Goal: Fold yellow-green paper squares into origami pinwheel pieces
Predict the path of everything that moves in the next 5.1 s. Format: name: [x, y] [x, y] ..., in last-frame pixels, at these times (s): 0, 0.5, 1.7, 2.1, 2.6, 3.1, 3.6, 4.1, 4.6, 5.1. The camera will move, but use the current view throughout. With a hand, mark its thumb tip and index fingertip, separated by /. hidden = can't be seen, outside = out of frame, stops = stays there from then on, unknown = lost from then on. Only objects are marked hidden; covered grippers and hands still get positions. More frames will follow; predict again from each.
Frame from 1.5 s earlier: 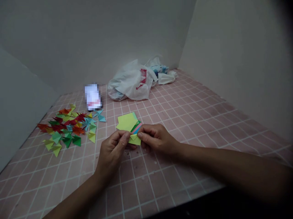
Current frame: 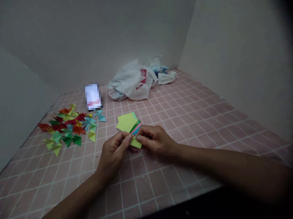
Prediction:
folded yellow-green origami paper: [136, 142] [138, 140] [133, 134] [130, 132] [132, 133] stops
left hand: [132, 137]/[135, 142] [135, 137]/[134, 142] [137, 138]/[135, 139] [133, 134]/[133, 136] [135, 135]/[136, 136] [136, 137]/[134, 140] [137, 138]/[134, 141] [136, 138]/[134, 141] [136, 138]/[132, 141] [135, 137]/[129, 139]
right hand: [136, 138]/[141, 144] [137, 130]/[140, 136] [137, 134]/[138, 133] [137, 137]/[137, 138] [137, 135]/[138, 137] [139, 134]/[140, 138] [138, 135]/[141, 138] [137, 136]/[141, 139] [136, 138]/[138, 131] [135, 137]/[139, 138]

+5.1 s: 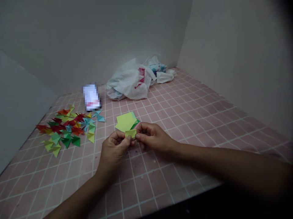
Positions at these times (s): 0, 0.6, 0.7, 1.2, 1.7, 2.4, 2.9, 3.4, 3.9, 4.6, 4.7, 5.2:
folded yellow-green origami paper: [131, 134] [133, 134] [134, 135] [135, 136] [135, 139] [135, 139] [135, 138] [134, 138] [135, 135] [135, 136] stops
left hand: [133, 136]/[128, 139] [134, 137]/[131, 142] [134, 137]/[132, 142] [133, 138]/[130, 136] [134, 139]/[131, 137] [133, 139]/[130, 138] [133, 137]/[128, 137] [133, 137]/[128, 137] [133, 136]/[129, 135] [131, 136]/[128, 133] [130, 137]/[128, 134] [132, 136]/[130, 138]
right hand: [134, 137]/[138, 138] [133, 137]/[137, 137] [133, 138]/[137, 137] [134, 137]/[135, 133] [134, 138]/[135, 135] [136, 136]/[138, 135] [135, 136]/[136, 134] [135, 136]/[136, 134] [135, 141]/[135, 133] [138, 140]/[136, 134] [138, 139]/[136, 135] [138, 142]/[135, 137]

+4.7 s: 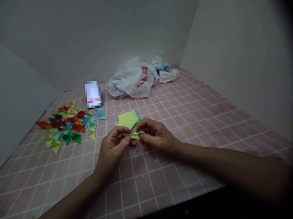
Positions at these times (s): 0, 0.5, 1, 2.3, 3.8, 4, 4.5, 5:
folded yellow-green origami paper: [136, 135] [137, 137] [137, 136] [135, 135] [136, 142] [136, 136] [136, 137] [135, 139]
left hand: [132, 136]/[130, 133] [134, 135]/[132, 137] [135, 135]/[133, 135] [126, 131]/[129, 130] [136, 136]/[131, 130] [136, 135]/[134, 138] [135, 134]/[136, 139] [133, 133]/[134, 138]
right hand: [140, 138]/[138, 134] [139, 141]/[137, 135] [137, 141]/[137, 134] [137, 135]/[138, 131] [135, 139]/[140, 142] [136, 135]/[140, 138] [135, 135]/[141, 139] [134, 137]/[140, 142]

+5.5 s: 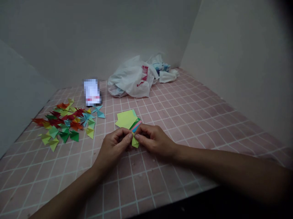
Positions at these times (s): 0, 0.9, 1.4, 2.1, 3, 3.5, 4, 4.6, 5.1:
folded yellow-green origami paper: [135, 142] [135, 143] [136, 144] [134, 143] [137, 135] [137, 135] [137, 136] [138, 138] [139, 140]
left hand: [134, 134]/[134, 139] [134, 136]/[134, 139] [135, 135]/[134, 139] [133, 133]/[132, 139] [135, 137]/[134, 136] [136, 140]/[135, 137] [133, 138]/[134, 139] [135, 140]/[135, 141] [136, 142]/[136, 143]
right hand: [135, 136]/[137, 141] [134, 138]/[136, 143] [134, 136]/[139, 142] [133, 139]/[138, 145] [136, 131]/[140, 136] stops

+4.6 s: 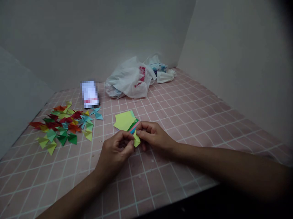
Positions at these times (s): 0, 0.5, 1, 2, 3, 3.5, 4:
folded yellow-green origami paper: [136, 139] [137, 141] [137, 142] [131, 136] [131, 135] [132, 133] [133, 134]
left hand: [133, 141]/[133, 143] [134, 143]/[134, 144] [136, 139]/[136, 148] [132, 135]/[134, 143] [129, 133]/[130, 139] [132, 136]/[131, 139] [130, 137]/[130, 139]
right hand: [134, 133]/[137, 136] [133, 132]/[137, 138] [134, 132]/[138, 139] [133, 135]/[138, 142] [133, 136]/[137, 140] [132, 135]/[136, 136] [131, 138]/[135, 137]

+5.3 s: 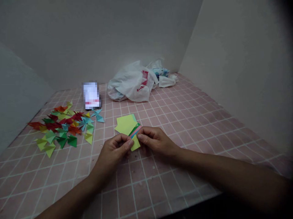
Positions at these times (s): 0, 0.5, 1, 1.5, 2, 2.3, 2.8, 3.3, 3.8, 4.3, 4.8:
left hand: [134, 139]/[132, 146] [134, 138]/[131, 143] [135, 140]/[130, 145] [135, 141]/[133, 143] [136, 142]/[133, 144] [135, 142]/[132, 144] [135, 144]/[134, 146] [135, 146]/[134, 146] [136, 143]/[133, 146] stops
right hand: [136, 136]/[140, 144] [135, 143]/[134, 145] [136, 147]/[136, 151] [137, 143]/[137, 146] [136, 143]/[135, 141] [137, 142]/[135, 145] [136, 143]/[136, 146] [137, 143]/[137, 145] [137, 140]/[137, 138] [135, 142]/[136, 138] [135, 140]/[140, 141]

